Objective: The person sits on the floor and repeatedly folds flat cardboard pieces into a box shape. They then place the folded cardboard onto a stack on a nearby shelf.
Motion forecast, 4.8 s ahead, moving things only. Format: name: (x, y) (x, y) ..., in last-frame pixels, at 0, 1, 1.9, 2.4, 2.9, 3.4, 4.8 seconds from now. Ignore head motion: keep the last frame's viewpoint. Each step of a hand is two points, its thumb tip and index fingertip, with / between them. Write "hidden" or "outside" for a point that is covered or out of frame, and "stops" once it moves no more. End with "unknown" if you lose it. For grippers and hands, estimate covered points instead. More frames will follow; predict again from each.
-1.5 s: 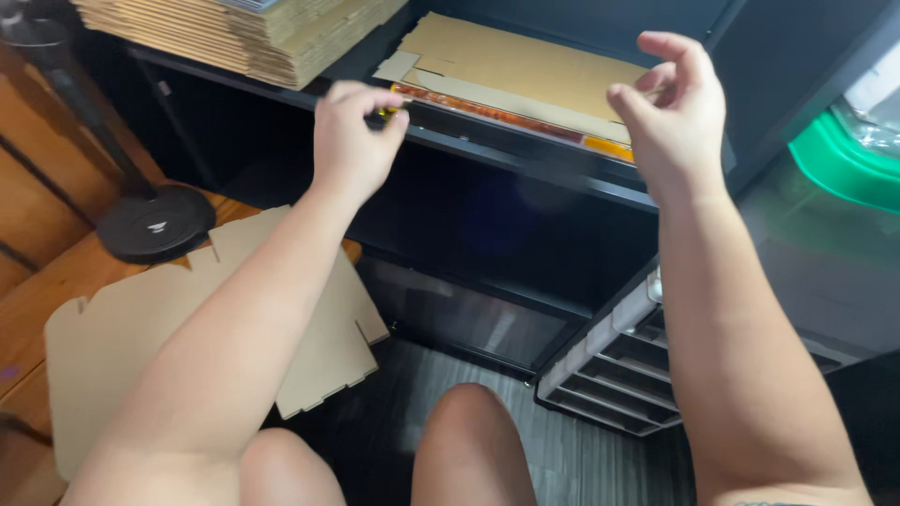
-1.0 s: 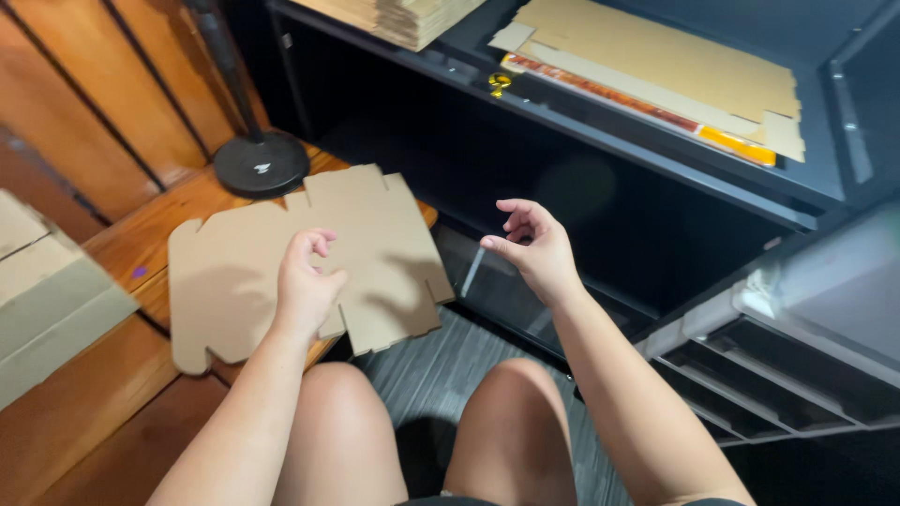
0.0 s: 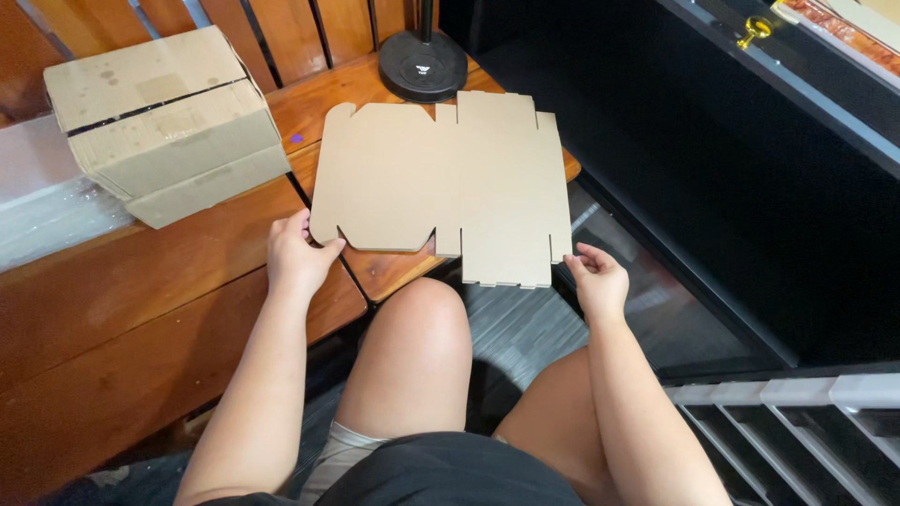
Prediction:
flat die-cut cardboard box blank: (443, 183) (446, 181) (447, 183) (447, 183) (447, 181) (464, 174) (543, 183)
left hand: (341, 245)/(305, 214) (339, 237)/(308, 216) (341, 240)/(309, 217) (313, 220)/(307, 212) (315, 220)/(308, 208) (349, 183)/(340, 162) (491, 204)/(481, 201)

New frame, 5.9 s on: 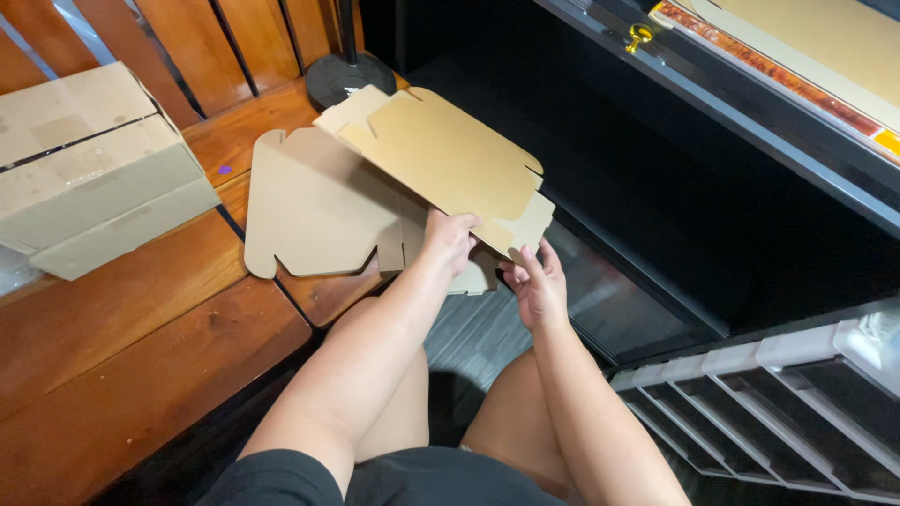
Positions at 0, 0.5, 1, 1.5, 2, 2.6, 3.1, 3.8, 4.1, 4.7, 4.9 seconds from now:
flat die-cut cardboard box blank: (440, 166) (447, 178) (447, 186) (464, 209) (618, 181) (893, 12) (868, 10) (835, 40) (834, 41) (836, 56) (836, 56)
left hand: (484, 224)/(456, 198) (452, 223)/(432, 207) (393, 205)/(374, 183) (372, 245)/(358, 223) (431, 210)/(444, 237) outside/(666, 11) outside outside/(666, 7) (682, 1)/(658, 7) (631, 29)/outside (549, 122)/(539, 100)
right hand: (525, 245)/(535, 236) (512, 255)/(528, 249) (519, 256)/(537, 248) (561, 280)/(584, 256) (811, 321)/(846, 255) outside outside outside outside outside (806, 158)/(830, 137)

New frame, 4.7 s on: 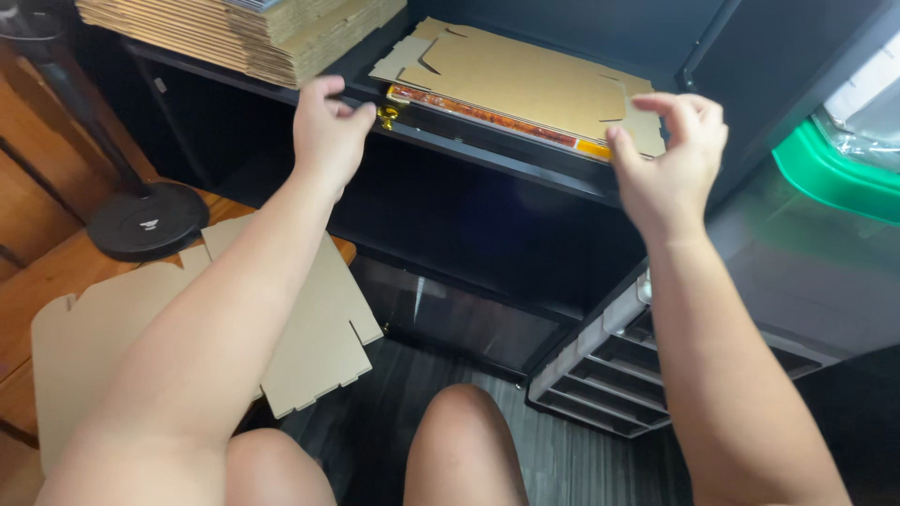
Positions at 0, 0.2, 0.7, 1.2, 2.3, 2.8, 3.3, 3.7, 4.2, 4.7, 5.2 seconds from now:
flat die-cut cardboard box blank: (148, 309) (148, 309) (148, 309) (159, 352) (105, 378) (99, 380) (104, 376) (103, 376) (107, 374) (121, 369) (153, 359)
left hand: (370, 107)/(341, 82) (332, 200)/(319, 182) (127, 405)/(110, 399) (107, 460)/(29, 453) (97, 463)/(32, 461) (92, 466)/(29, 463) (89, 463)/(29, 463) (43, 459)/(25, 457) (44, 447)/(29, 449) (46, 456)/(39, 446) (122, 416)/(80, 404)
right hand: (614, 130)/(633, 106) (525, 176)/(530, 157) (390, 294)/(392, 287) (373, 336)/(380, 320) (371, 341)/(379, 322) (375, 335)/(379, 322) (381, 326)/(379, 317) (376, 324)/(380, 313) (378, 323)/(383, 313) (388, 317)/(386, 308) (410, 308)/(410, 299)

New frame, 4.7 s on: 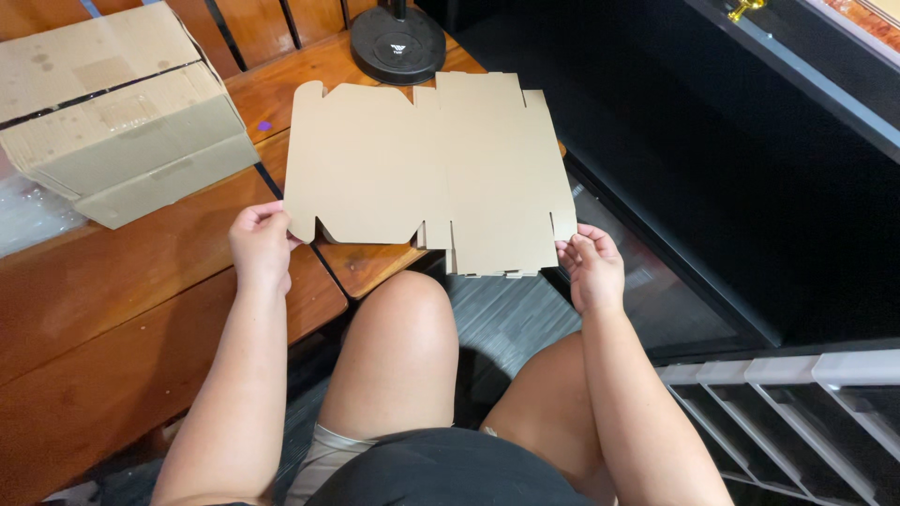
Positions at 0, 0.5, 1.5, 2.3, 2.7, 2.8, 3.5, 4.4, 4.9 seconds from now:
flat die-cut cardboard box blank: (432, 171) (457, 174) (454, 160) (422, 167) (431, 171) (429, 176) (466, 132) (489, 125) (722, 25)
left hand: (286, 215)/(282, 205) (343, 212)/(315, 186) (356, 214)/(334, 182) (349, 216)/(333, 187) (355, 203)/(348, 182) (361, 186)/(355, 171) (395, 133)/(374, 125) (366, 155)/(312, 115) (531, 114)/(513, 13)
right hand: (576, 236)/(578, 227) (601, 238)/(605, 229) (586, 168)/(556, 168) (478, 217)/(488, 200) (491, 224)/(493, 199) (500, 230)/(501, 203) (556, 233)/(538, 216) (551, 230)/(596, 180) (816, 233)/(899, 166)

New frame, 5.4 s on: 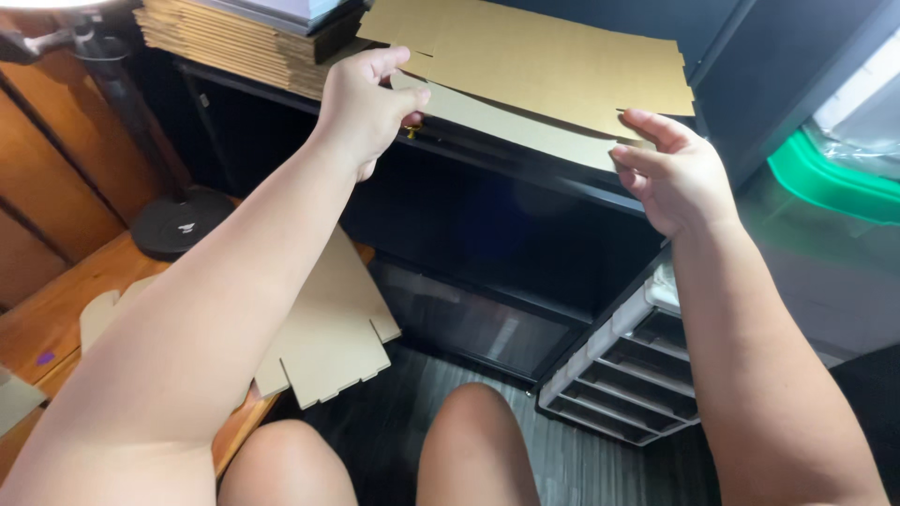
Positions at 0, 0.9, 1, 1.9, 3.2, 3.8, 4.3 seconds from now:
flat die-cut cardboard box blank: (527, 77) (550, 88) (549, 93) (543, 97) (497, 128) stops
flat die-cut cardboard box blank: (309, 323) (309, 323) (309, 323) (309, 323) (309, 323) (191, 350) (174, 360)
left hand: (422, 95)/(401, 52) (446, 97)/(444, 69) (447, 101)/(442, 75) (454, 107)/(442, 87) (147, 439)/(114, 429) (133, 457)/(77, 451) (131, 455)/(72, 453)
right hand: (616, 153)/(627, 116) (612, 128)/(618, 102) (613, 132)/(616, 106) (612, 147)/(633, 117) (389, 317)/(392, 305) (394, 347)/(399, 326) (393, 342)/(399, 326)

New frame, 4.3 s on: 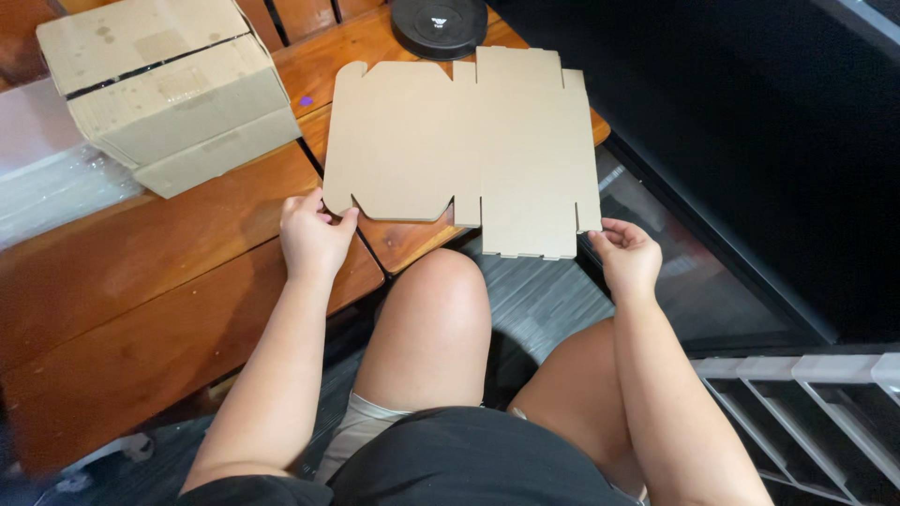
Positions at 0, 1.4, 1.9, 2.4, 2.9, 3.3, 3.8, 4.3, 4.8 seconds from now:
flat die-cut cardboard box blank: (463, 148) (468, 148) (475, 150) (481, 155) (483, 154) (485, 153) (492, 145) (551, 146) (578, 160)
left hand: (352, 214)/(317, 190) (337, 184)/(321, 182) (339, 183)/(327, 175) (334, 185)/(332, 182) (334, 189)/(332, 180) (342, 191)/(335, 181) (320, 157)/(359, 133) (511, 183)/(507, 158) (520, 198)/(497, 171)
right hand: (592, 234)/(605, 221) (609, 224)/(620, 210) (595, 230)/(608, 212) (610, 222)/(610, 209) (597, 230)/(619, 206) (587, 236)/(620, 206) (593, 232)/(619, 201) (610, 228)/(619, 201) (587, 236)/(600, 207)

